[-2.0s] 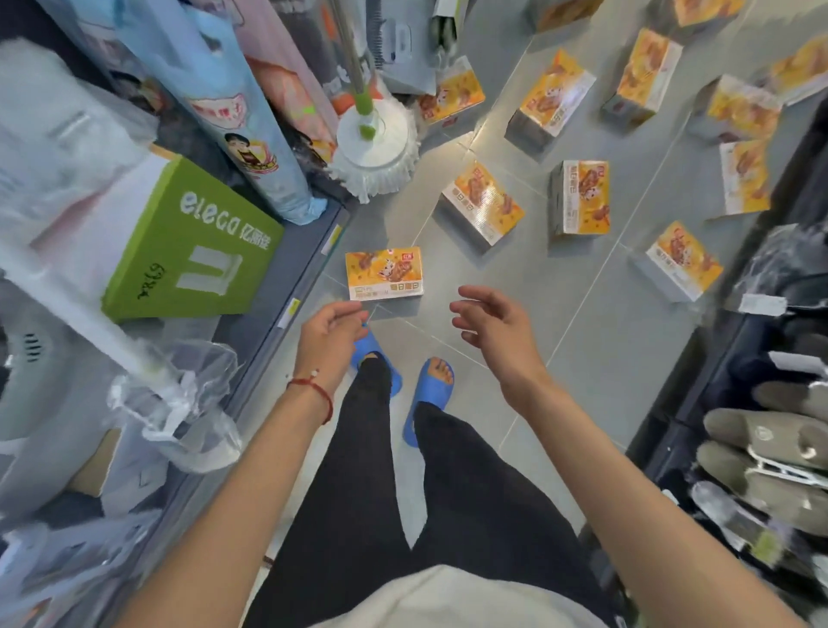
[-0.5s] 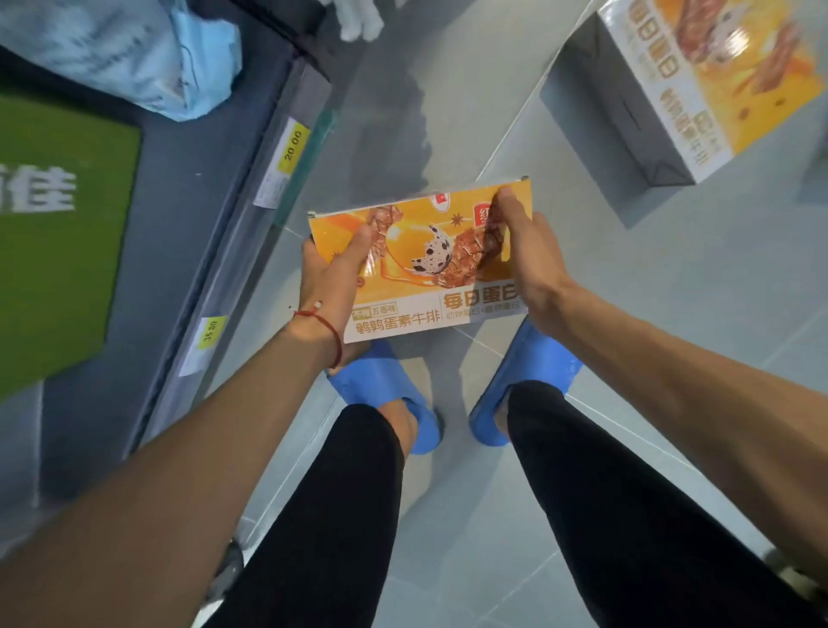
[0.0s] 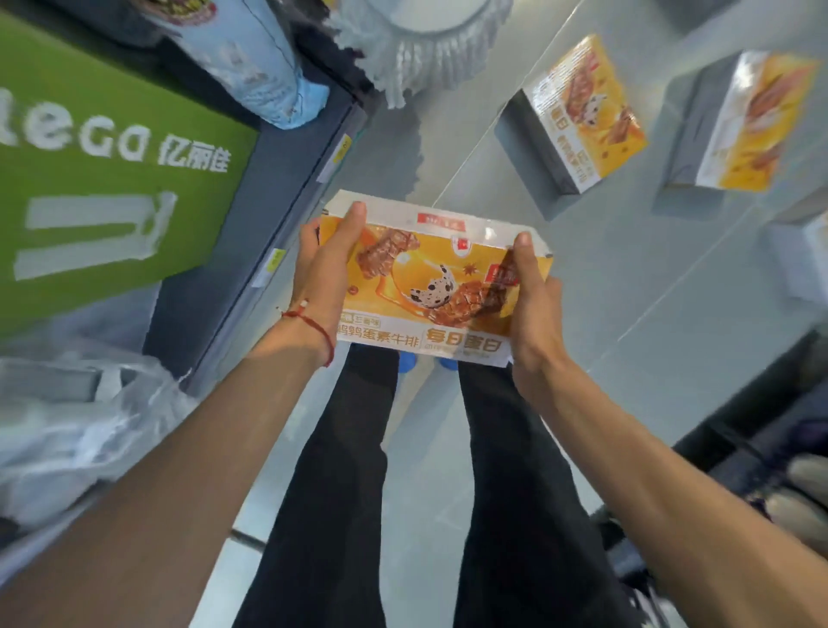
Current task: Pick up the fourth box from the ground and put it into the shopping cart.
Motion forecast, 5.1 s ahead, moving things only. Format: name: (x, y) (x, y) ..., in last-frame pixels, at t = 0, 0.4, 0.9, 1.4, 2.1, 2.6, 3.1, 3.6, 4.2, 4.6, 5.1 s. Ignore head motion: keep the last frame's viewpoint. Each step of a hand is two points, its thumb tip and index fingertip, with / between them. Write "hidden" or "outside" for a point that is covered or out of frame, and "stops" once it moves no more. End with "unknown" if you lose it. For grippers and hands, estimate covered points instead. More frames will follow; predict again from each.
yellow and white snack box: (433, 282) (419, 457) hidden hidden outside outside outside outside outside outside outside
left hand: (357, 203)/(345, 215) (242, 379)/(214, 326) unknown
right hand: (520, 232)/(498, 264) (600, 435)/(621, 473) unknown

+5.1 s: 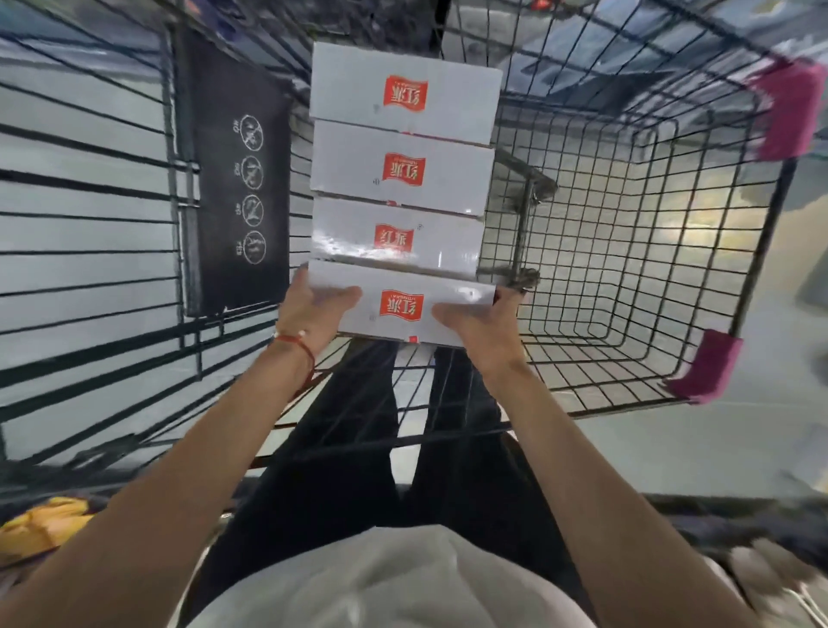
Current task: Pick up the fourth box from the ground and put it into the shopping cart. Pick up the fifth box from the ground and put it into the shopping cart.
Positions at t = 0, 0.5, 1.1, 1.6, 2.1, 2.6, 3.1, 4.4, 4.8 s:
yellow and white snack box: (401, 304) (391, 299) (391, 301) (438, 332) (438, 332) (438, 332) hidden hidden hidden
left hand: (360, 289)/(334, 274) (352, 285)/(332, 270) (347, 282)/(329, 265) (416, 313)/(399, 269) (745, 517)/(783, 484) outside outside outside outside
right hand: (435, 315)/(479, 291) (426, 306)/(460, 283) (431, 314)/(468, 285) (555, 356)/(560, 330) outside outside outside outside outside

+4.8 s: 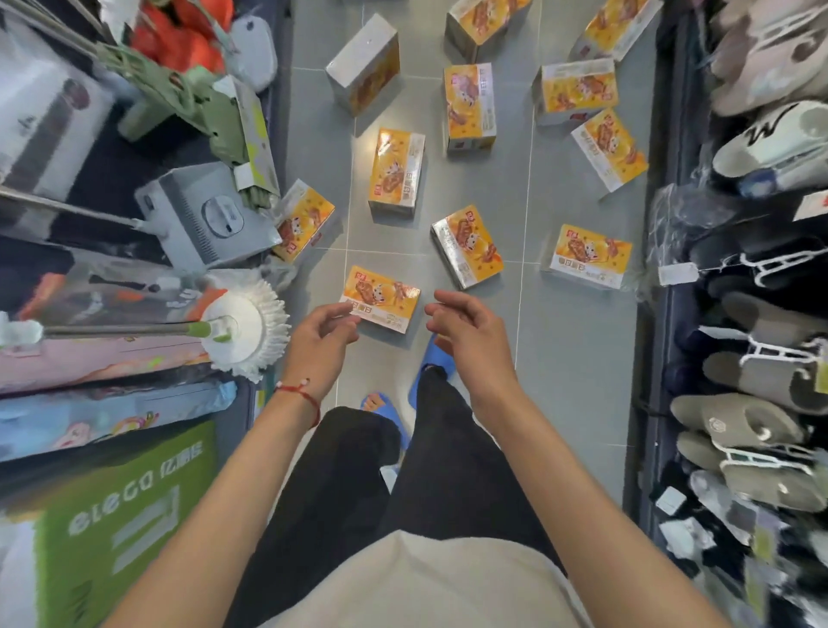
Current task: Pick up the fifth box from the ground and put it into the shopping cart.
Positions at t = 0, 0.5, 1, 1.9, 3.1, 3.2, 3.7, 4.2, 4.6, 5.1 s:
yellow and white snack box: (380, 299) (380, 299) (380, 299) (382, 300) (330, 285) (329, 295) (337, 406) outside outside outside
left hand: (350, 322)/(355, 306) (337, 296)/(340, 293) (347, 286)/(347, 288) (364, 258)/(360, 272) (251, 284)/(239, 269) (253, 299)/(232, 283) (278, 454)/(221, 459) outside outside outside
right hand: (437, 310)/(434, 291) (408, 282)/(409, 274) (409, 296)/(405, 296) (411, 281)/(417, 291) (368, 272)/(405, 234) (368, 276)/(400, 232) (373, 378)/(372, 306) outside outside outside

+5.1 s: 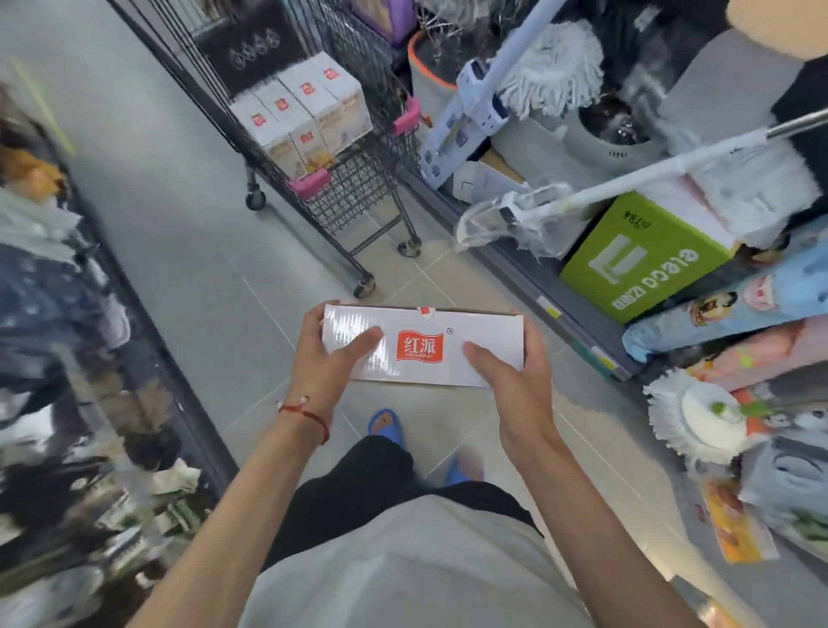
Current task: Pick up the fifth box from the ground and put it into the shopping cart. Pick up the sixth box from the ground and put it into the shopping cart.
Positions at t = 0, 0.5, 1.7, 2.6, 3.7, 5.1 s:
yellow and white snack box: (422, 346) (343, 222) (317, 46) (353, 86) (372, 120) (375, 119)
left hand: (373, 328)/(344, 302) (298, 208)/(273, 196) (292, 12)/(285, 12) (330, 74)/(333, 74) (340, 117)/(354, 102) (315, 119)/(335, 112)
right hand: (466, 345)/(503, 314) (376, 216)/(400, 182) (331, 57)/(361, 48) (347, 86)/(385, 77) (369, 123)/(401, 137) (327, 149)/(337, 135)

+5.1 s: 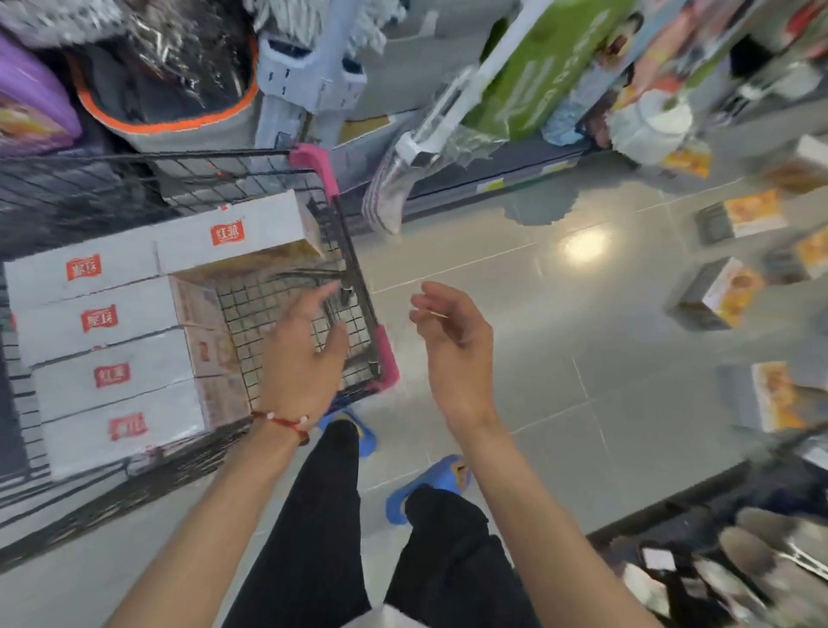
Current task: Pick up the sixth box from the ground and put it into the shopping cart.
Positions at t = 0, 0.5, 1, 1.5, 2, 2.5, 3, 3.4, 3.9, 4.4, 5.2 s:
yellow and white snack box: (723, 293) (723, 293) (723, 293) (723, 293) (723, 293) (723, 293) (723, 293) (723, 293) (719, 295) (752, 291) outside
left hand: (339, 320)/(339, 281) (674, 439)/(689, 401) outside outside outside outside outside (787, 256)/(779, 259) (756, 286)/(744, 277) (804, 277)/(773, 275) outside
right hand: (424, 319)/(419, 292) (748, 471)/(758, 445) outside outside outside outside outside (792, 304)/(782, 311) (745, 321)/(714, 322) (775, 318)/(759, 327) outside

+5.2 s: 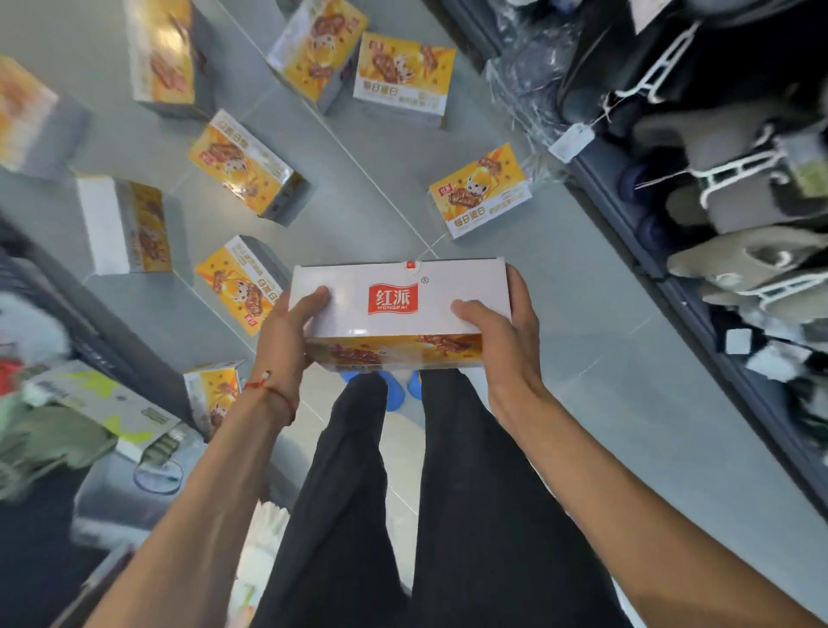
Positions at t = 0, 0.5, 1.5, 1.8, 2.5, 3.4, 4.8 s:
yellow and white snack box: (399, 312) (431, 389) outside outside outside outside outside
left hand: (325, 291)/(328, 288) (335, 326)/(340, 295) outside outside outside outside outside
right hand: (454, 300)/(489, 264) (533, 426)/(601, 388) outside outside outside outside outside

